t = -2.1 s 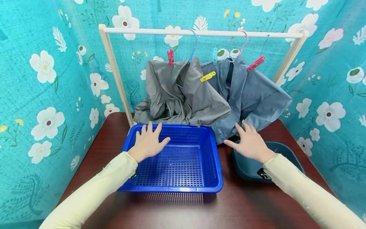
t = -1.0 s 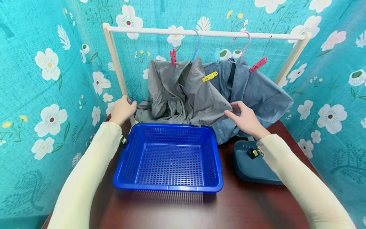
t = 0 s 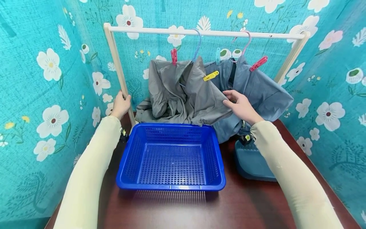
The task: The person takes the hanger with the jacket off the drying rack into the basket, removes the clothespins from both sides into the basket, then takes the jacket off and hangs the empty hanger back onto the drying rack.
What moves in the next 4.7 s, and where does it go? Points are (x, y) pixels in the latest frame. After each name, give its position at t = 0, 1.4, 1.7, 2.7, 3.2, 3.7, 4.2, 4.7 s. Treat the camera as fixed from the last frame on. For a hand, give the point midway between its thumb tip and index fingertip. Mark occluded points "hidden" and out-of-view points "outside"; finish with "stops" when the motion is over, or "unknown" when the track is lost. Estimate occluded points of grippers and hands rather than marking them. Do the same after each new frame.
gray jacket: (185, 97) (185, 97) (185, 97) (186, 96) (190, 98) (190, 106) (188, 115) (190, 118)
light blue hanger: (194, 61) (192, 62) (192, 62) (190, 67) (192, 73) (191, 84) (187, 98) (188, 102)
yellow clothespin: (211, 76) (211, 76) (211, 76) (213, 77) (217, 82) (216, 92) (211, 103) (212, 106)
red clothespin: (174, 57) (174, 57) (174, 57) (166, 64) (165, 73) (165, 86) (161, 104) (163, 108)
left hand: (131, 93) (131, 95) (131, 95) (131, 96) (131, 96) (128, 101) (143, 97) (158, 118)
right hand: (226, 96) (222, 91) (221, 91) (225, 93) (232, 98) (230, 106) (227, 114) (228, 117)

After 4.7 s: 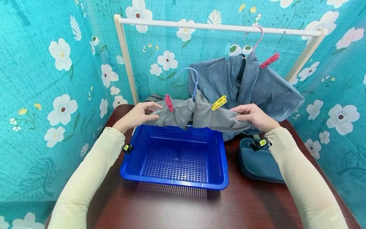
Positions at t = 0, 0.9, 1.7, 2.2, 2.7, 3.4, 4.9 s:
yellow clothespin: (219, 103) (219, 103) (220, 104) (223, 102) (229, 99) (251, 110) (256, 143)
right hand: (235, 115) (229, 101) (227, 100) (230, 97) (237, 94) (260, 104) (265, 141)

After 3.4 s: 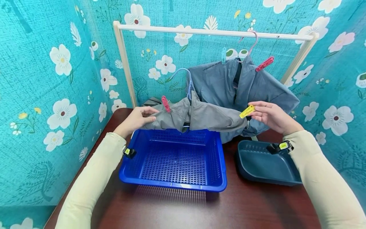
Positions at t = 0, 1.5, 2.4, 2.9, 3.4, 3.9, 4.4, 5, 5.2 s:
yellow clothespin: (247, 112) (253, 144) (246, 153) stops
right hand: (256, 106) (262, 142) (255, 152) (254, 152) (257, 153) (259, 145) (251, 134) (218, 114) (207, 106)

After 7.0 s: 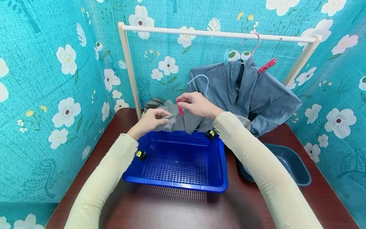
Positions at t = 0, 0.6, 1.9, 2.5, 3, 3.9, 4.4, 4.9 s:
gray jacket: (201, 123) (201, 123) (195, 117) (198, 115) stops
light blue hanger: (206, 94) (205, 94) (198, 97) (195, 95) stops
red clothespin: (180, 107) (179, 107) (204, 115) (234, 120) (249, 136) (260, 150) (262, 153) (262, 158)
right hand: (180, 102) (180, 102) (205, 108) (237, 113) (252, 130) (265, 144) (268, 149) (268, 155)

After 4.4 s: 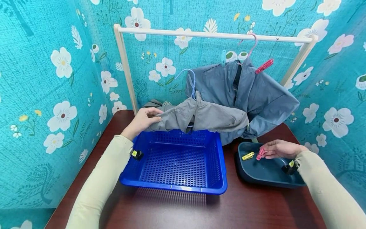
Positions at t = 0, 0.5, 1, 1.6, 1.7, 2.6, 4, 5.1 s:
light blue hanger: (193, 97) (193, 96) (194, 96) (194, 96) (194, 96) (194, 96) (184, 102) (184, 100)
red clothespin: (261, 154) (261, 158) (258, 159) (254, 159) stops
left hand: (165, 116) (165, 116) (165, 115) (166, 115) (166, 115) (165, 115) (172, 115) (168, 110)
right hand: (266, 149) (266, 155) (264, 156) (266, 156) (267, 156) (252, 116) (224, 112) (222, 106)

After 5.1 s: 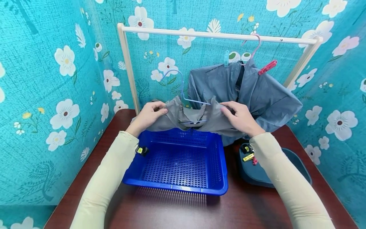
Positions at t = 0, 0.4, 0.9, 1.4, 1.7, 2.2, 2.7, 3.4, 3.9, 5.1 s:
gray jacket: (196, 118) (195, 118) (194, 118) (196, 117) (196, 117) (197, 118) (197, 117) (197, 119) (194, 120) (190, 128)
light blue hanger: (186, 100) (184, 100) (183, 99) (181, 99) (181, 99) (183, 100) (181, 100) (179, 95) (179, 91) (188, 98)
left hand: (170, 110) (167, 109) (169, 106) (167, 106) (168, 105) (169, 106) (168, 106) (166, 100) (166, 97) (176, 103)
right hand: (225, 107) (227, 109) (231, 109) (234, 111) (235, 110) (232, 111) (234, 109) (241, 113) (231, 122) (204, 152)

